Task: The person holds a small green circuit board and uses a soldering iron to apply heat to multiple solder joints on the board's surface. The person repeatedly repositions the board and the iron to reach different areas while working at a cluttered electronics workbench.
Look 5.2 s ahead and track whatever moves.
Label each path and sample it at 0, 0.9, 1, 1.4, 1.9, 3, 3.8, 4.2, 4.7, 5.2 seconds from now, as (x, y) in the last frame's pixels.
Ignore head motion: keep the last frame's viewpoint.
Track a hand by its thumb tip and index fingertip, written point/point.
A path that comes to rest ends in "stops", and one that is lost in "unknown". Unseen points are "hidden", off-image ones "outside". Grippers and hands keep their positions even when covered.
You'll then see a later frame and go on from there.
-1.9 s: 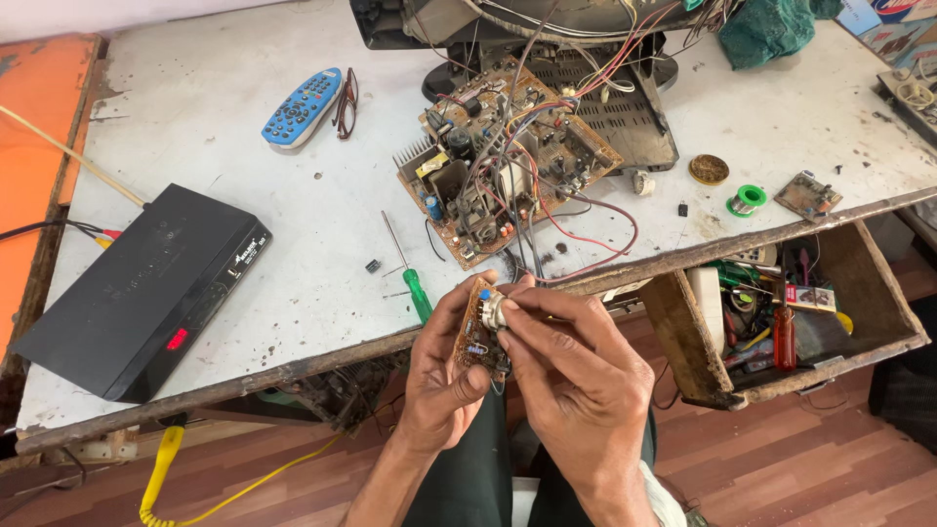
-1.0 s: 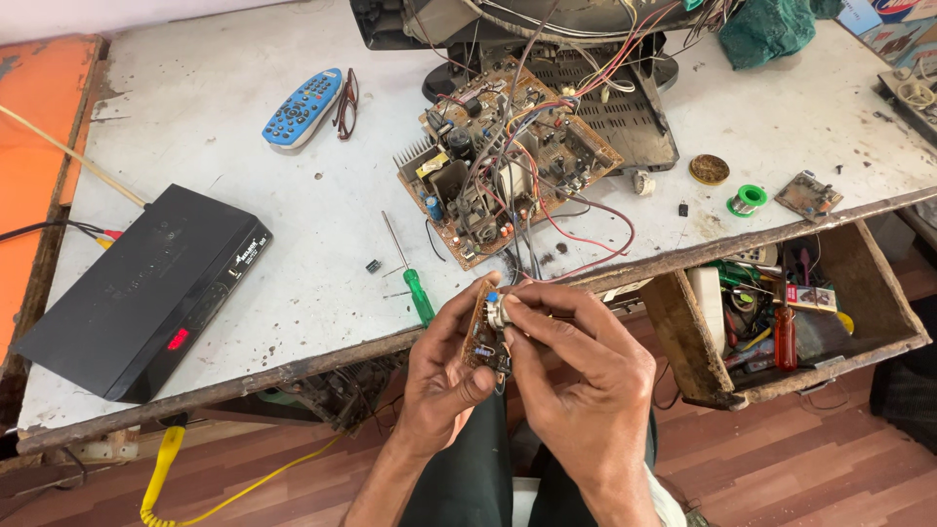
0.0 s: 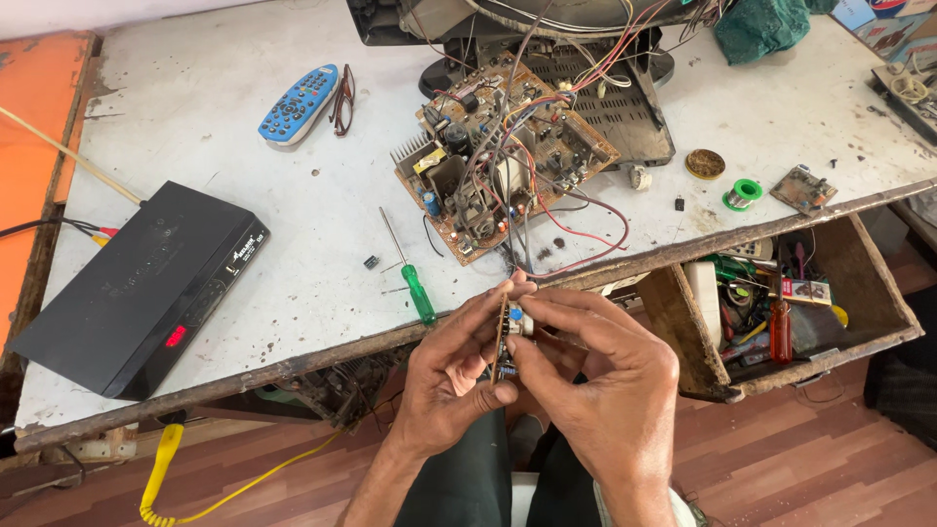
small green circuit board: (502, 340) (499, 337) (497, 336) (488, 332) (488, 333) (480, 338) (465, 334) (473, 335) (477, 337) (522, 345)
round white socket: (521, 322) (517, 319) (513, 317) (504, 312) (502, 315) (492, 318) (481, 313) (486, 315) (487, 315) (508, 320)
left hand: (514, 391)/(502, 287) (508, 391)/(503, 286) (501, 387)/(498, 287) (486, 378)/(488, 280) (488, 383)/(492, 277) (476, 386)/(487, 280) (457, 376)/(481, 279) (467, 382)/(483, 275) (475, 385)/(482, 276) (551, 405)/(520, 286)
right hand: (519, 339)/(525, 294) (517, 331)/(522, 295) (513, 330)/(520, 296) (509, 326)/(519, 292) (506, 331)/(514, 296) (495, 337)/(498, 297) (489, 330)/(498, 291) (496, 331)/(499, 293) (496, 330)/(499, 296) (549, 333)/(554, 298)

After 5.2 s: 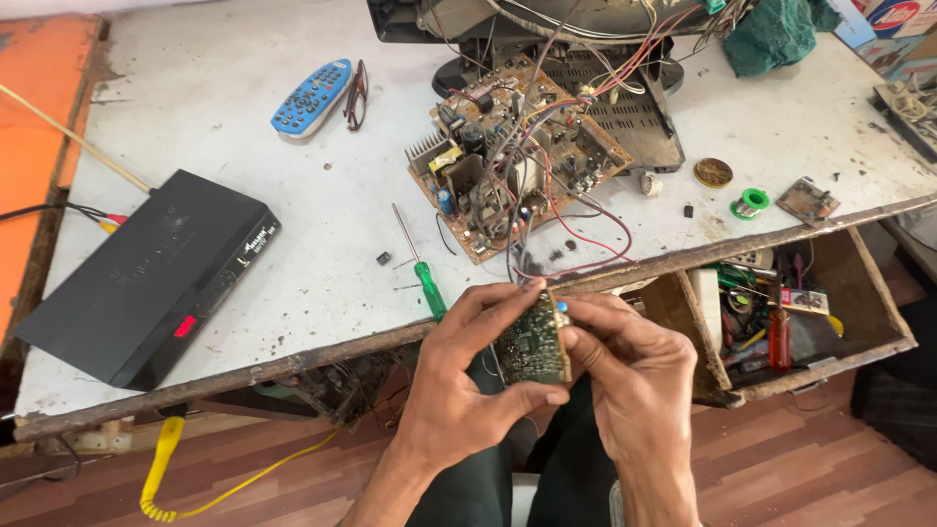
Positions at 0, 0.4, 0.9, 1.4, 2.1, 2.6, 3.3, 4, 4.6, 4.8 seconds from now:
small green circuit board: (536, 344) (554, 347) (526, 345) (501, 342) stops
round white socket: (526, 318) (539, 322) (554, 326) (514, 314) (513, 313) (517, 315) stops
left hand: (565, 404)/(538, 285) (591, 405)/(571, 284) (553, 396)/(526, 293) (514, 388)/(503, 288) (517, 383)/(502, 285) (527, 388)/(505, 289) stops
right hand: (563, 333)/(568, 299) (593, 337)/(588, 309) (563, 345)/(573, 313) (523, 330)/(535, 303) (526, 331)/(528, 303) (528, 332)/(534, 305) (532, 334)/(540, 307) (529, 336)/(539, 311) stops

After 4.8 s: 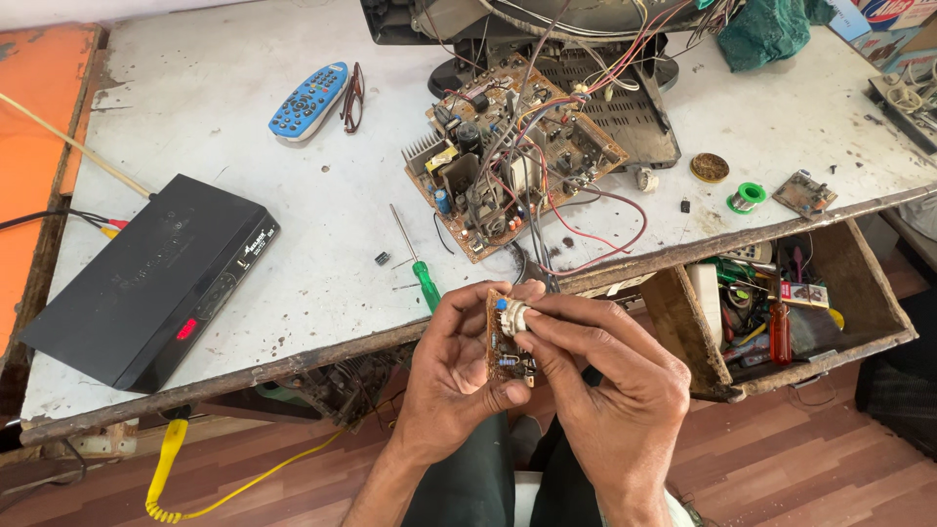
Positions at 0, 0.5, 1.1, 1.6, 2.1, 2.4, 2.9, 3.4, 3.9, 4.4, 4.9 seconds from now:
small green circuit board: (505, 340) (507, 339) (506, 339) (505, 339) (486, 336) (481, 334) (481, 328) (474, 322) (499, 348) (461, 333) (444, 328)
round white socket: (514, 316) (513, 315) (514, 317) (509, 320) (468, 320) (462, 318) (471, 323) (475, 326) hidden hidden hidden
left hand: (526, 389)/(503, 288) (527, 389)/(505, 285) (528, 392)/(505, 285) (527, 388)/(505, 284) (470, 315)/(478, 290) (467, 317)/(477, 281) (480, 328)/(487, 287) (485, 330)/(480, 291) (496, 375)/(434, 284) (458, 347)/(454, 317) (452, 338)/(445, 316)
right hand: (526, 335)/(534, 310) (527, 335)/(532, 310) (527, 336)/(532, 312) (520, 338)/(522, 310) (492, 348)/(582, 246) (519, 342)/(583, 269) (503, 344)/(524, 289) (492, 375)/(501, 327) (493, 365)/(512, 318) (488, 356)/(484, 313) (460, 359)/(468, 312)

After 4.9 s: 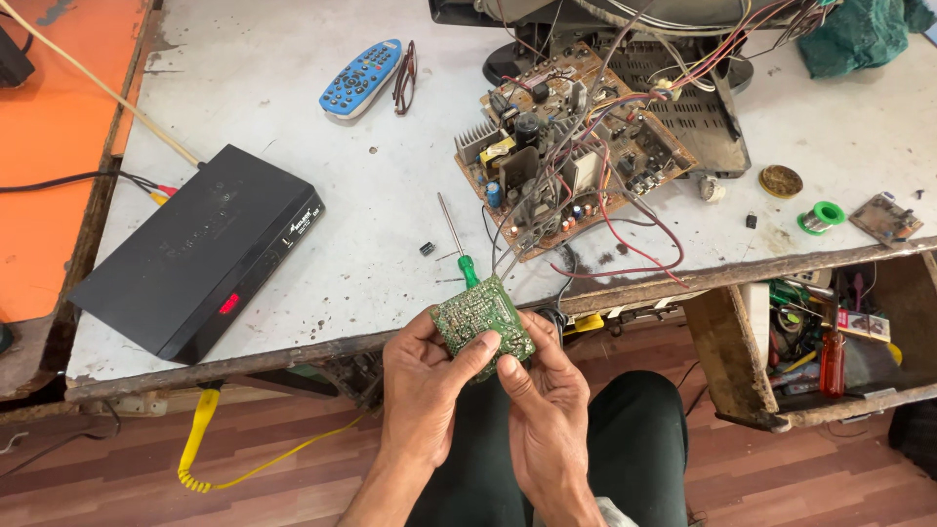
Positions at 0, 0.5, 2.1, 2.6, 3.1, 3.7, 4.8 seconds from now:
small green circuit board: (483, 328) (436, 251) (427, 185) (393, 188) (394, 207) (388, 201) (387, 202)
yellow soldering iron: (208, 401) (208, 401) (285, 449) (861, 525) (858, 190) (810, 243) (794, 248)
left hand: (491, 339)/(485, 315) (447, 269)/(438, 246) (428, 200)/(433, 183) (398, 205)/(401, 183) (396, 222)/(402, 199) (392, 218)/(397, 193) (390, 217)/(396, 192)
right hand: (498, 362)/(508, 314) (463, 368)/(472, 332) (344, 488)/(330, 466) outside (931, 186)/(916, 198) (925, 250)/(901, 261) (893, 248)/(877, 261)

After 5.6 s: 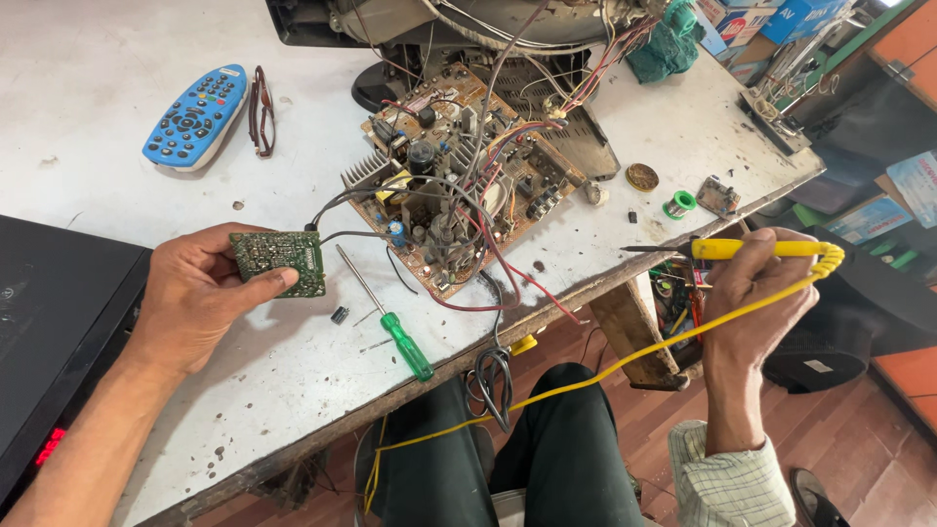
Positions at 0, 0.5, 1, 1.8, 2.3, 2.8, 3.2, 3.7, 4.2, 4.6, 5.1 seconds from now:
yellow soldering iron: (709, 249) (706, 244) (698, 240) (698, 250) (690, 243) (695, 251) (691, 254) (696, 242) (706, 247) (685, 251) (651, 251)
right hand: (767, 230)/(751, 242) (759, 223)/(748, 236) (757, 221)/(740, 235) (754, 226)/(740, 243) (744, 220)/(733, 234) (749, 226)/(736, 242) (747, 229)/(734, 245) (748, 219)/(735, 237) (761, 229)/(745, 239) (745, 229)/(734, 241) (704, 230)/(696, 239)

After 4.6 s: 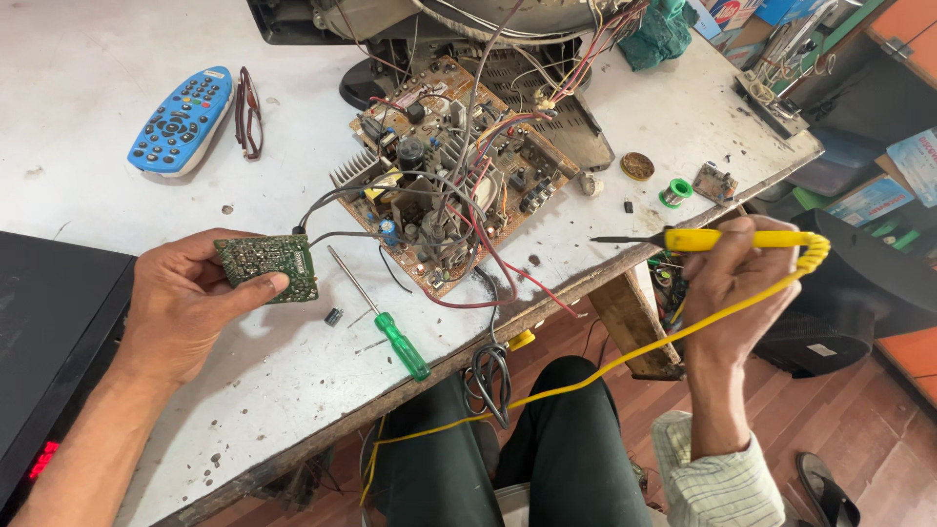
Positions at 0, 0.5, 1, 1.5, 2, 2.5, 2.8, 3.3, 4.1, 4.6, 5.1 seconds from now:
small green circuit board: (268, 268) (269, 268) (282, 273) (298, 275) (321, 280) (330, 284) (338, 289) (343, 290) (343, 294) (348, 296) (353, 299)
yellow soldering iron: (682, 240) (647, 241) (670, 258) (703, 331) (655, 370) (529, 363) (509, 349) (502, 343) (514, 350) (516, 341) (503, 332)
left hand: (278, 286)/(275, 251) (280, 286)/(276, 254) (291, 291)/(287, 259) (307, 290)/(307, 262) (325, 290)/(326, 266) (334, 295)/(336, 272) (341, 298)/(343, 275) (345, 297)/(349, 277) (345, 302)/(350, 281) (347, 303)/(351, 286) (355, 310)/(356, 288)
right hand: (742, 216)/(732, 228) (701, 219)/(693, 228) (741, 245)/(718, 256) (775, 337)/(736, 344) (713, 365)/(679, 383) (600, 359)/(573, 356) (577, 346)/(553, 342) (571, 341)/(547, 337) (586, 350)/(558, 350) (588, 346)/(561, 350) (576, 337)/(552, 336)

